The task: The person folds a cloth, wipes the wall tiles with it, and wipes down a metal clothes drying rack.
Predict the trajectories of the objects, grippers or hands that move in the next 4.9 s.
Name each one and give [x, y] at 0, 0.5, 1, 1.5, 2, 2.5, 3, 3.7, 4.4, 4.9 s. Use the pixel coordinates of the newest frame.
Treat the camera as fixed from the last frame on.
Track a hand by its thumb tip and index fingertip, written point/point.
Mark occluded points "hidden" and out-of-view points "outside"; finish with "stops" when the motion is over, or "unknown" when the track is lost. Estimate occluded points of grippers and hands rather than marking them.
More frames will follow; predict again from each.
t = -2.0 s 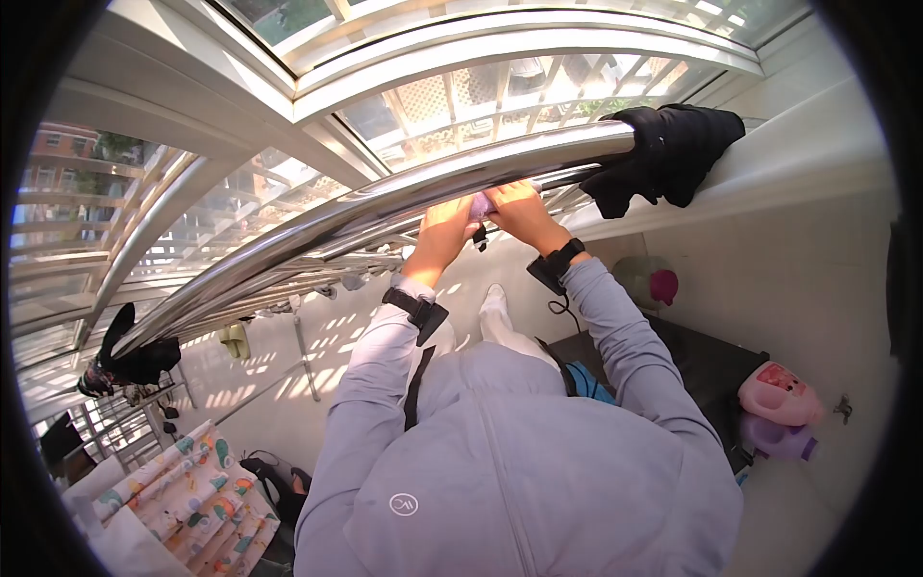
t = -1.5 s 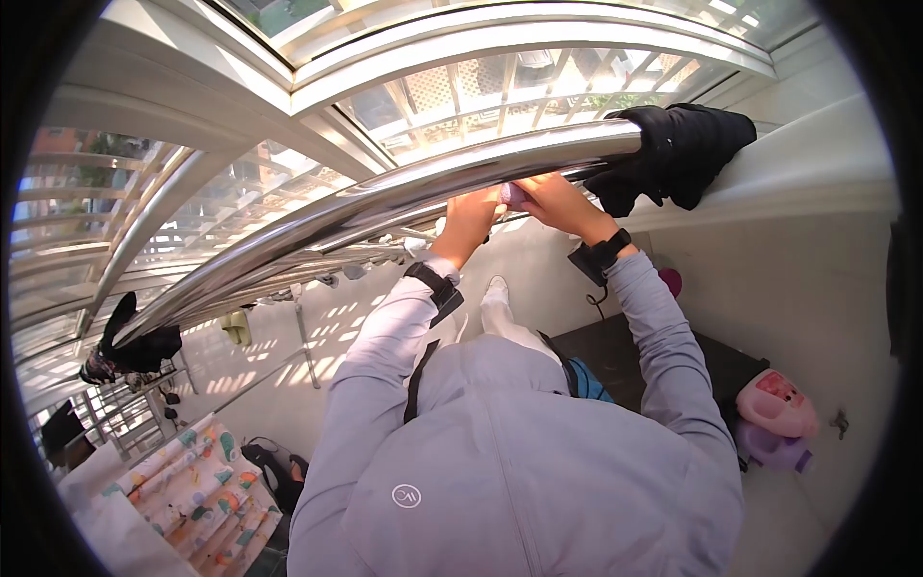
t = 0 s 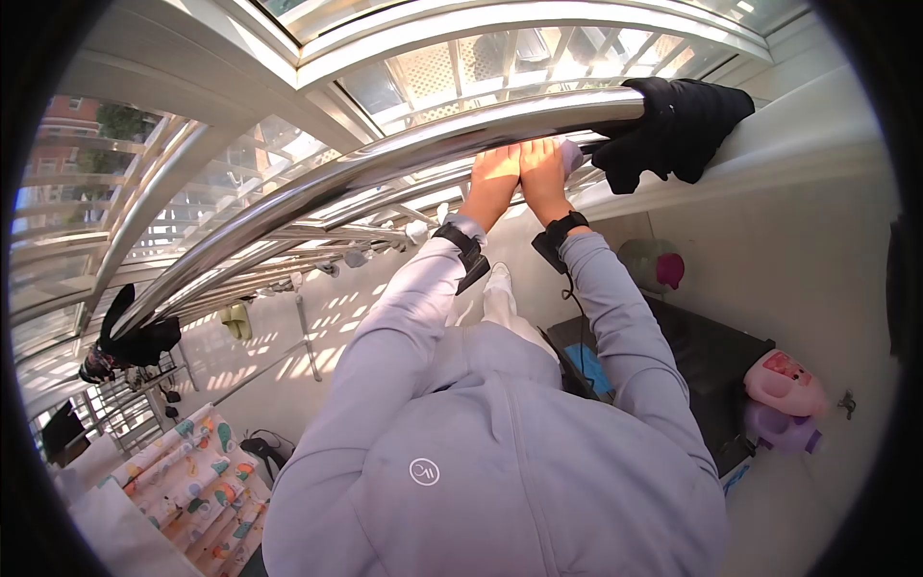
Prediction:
light purple cloth: [568, 156] [409, 199] [361, 202] [280, 263] [292, 258] [315, 244] [318, 236] [270, 255] [228, 273] [309, 232]
left hand: [519, 167]/[518, 152] [360, 219]/[356, 206] [351, 229]/[355, 213] [267, 271]/[265, 262] [277, 268]/[277, 260] [311, 261]/[310, 255] [307, 251]/[307, 246] [270, 264]/[268, 248] [233, 282]/[227, 265] [283, 256]/[279, 249]
right hand: [523, 158]/[524, 149] [365, 211]/[364, 201] [378, 223]/[359, 203] [299, 253]/[278, 249] [312, 247]/[297, 241] [333, 247]/[326, 240] [330, 231]/[322, 222] [275, 257]/[266, 247] [234, 278]/[234, 266] [277, 251]/[276, 242]

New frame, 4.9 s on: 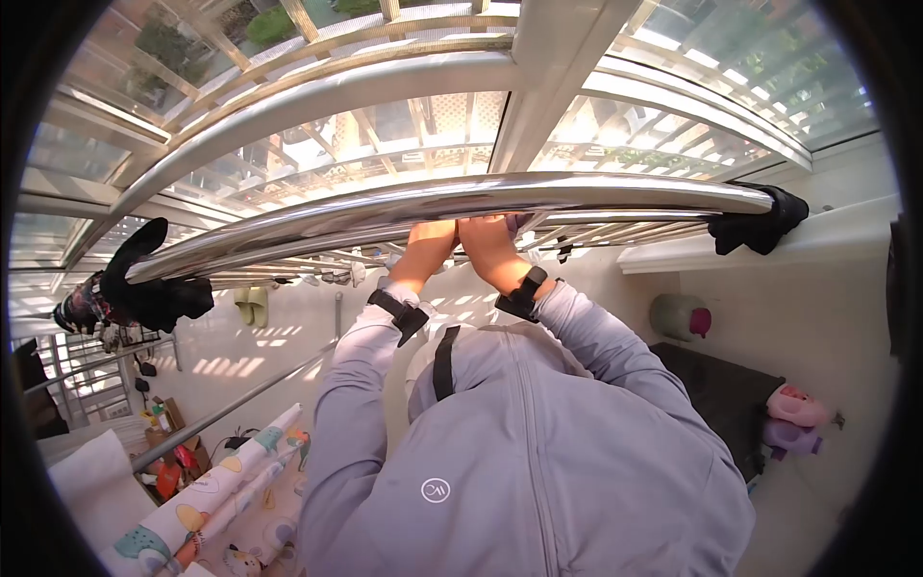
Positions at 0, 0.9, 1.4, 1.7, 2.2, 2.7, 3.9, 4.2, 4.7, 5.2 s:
light purple cloth: [513, 222] [469, 231] [387, 239] [326, 249] hidden hidden [456, 231] [451, 227] [461, 232] [518, 253]
left hand: [458, 238]/[456, 229] [464, 242]/[464, 230] [391, 248]/[382, 237] [334, 254]/[323, 240] [348, 259]/[338, 243] [255, 267]/[252, 264] [454, 247]/[450, 213] [447, 219]/[439, 210] [462, 237]/[446, 222] [495, 261]/[495, 241]
right hand: [469, 230]/[470, 220] [469, 232]/[476, 215] [390, 240]/[401, 237] [327, 254]/[335, 251] [358, 254]/[353, 247] [258, 266]/[257, 260] [466, 236]/[454, 212] [481, 247]/[462, 220] [490, 252]/[483, 223] [551, 259]/[551, 243]

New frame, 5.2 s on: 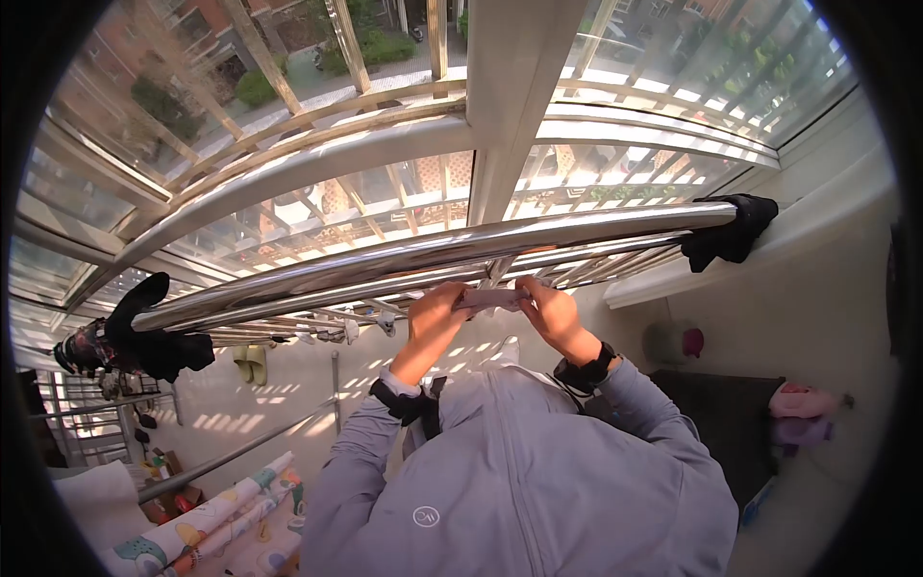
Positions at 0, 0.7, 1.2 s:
light purple cloth: [490, 299] [503, 272] [506, 268]
left hand: [470, 307]/[468, 289] [485, 282]/[481, 269] [491, 280]/[491, 271]
right hand: [521, 301]/[519, 286] [498, 280]/[509, 258] [499, 276]/[513, 253]

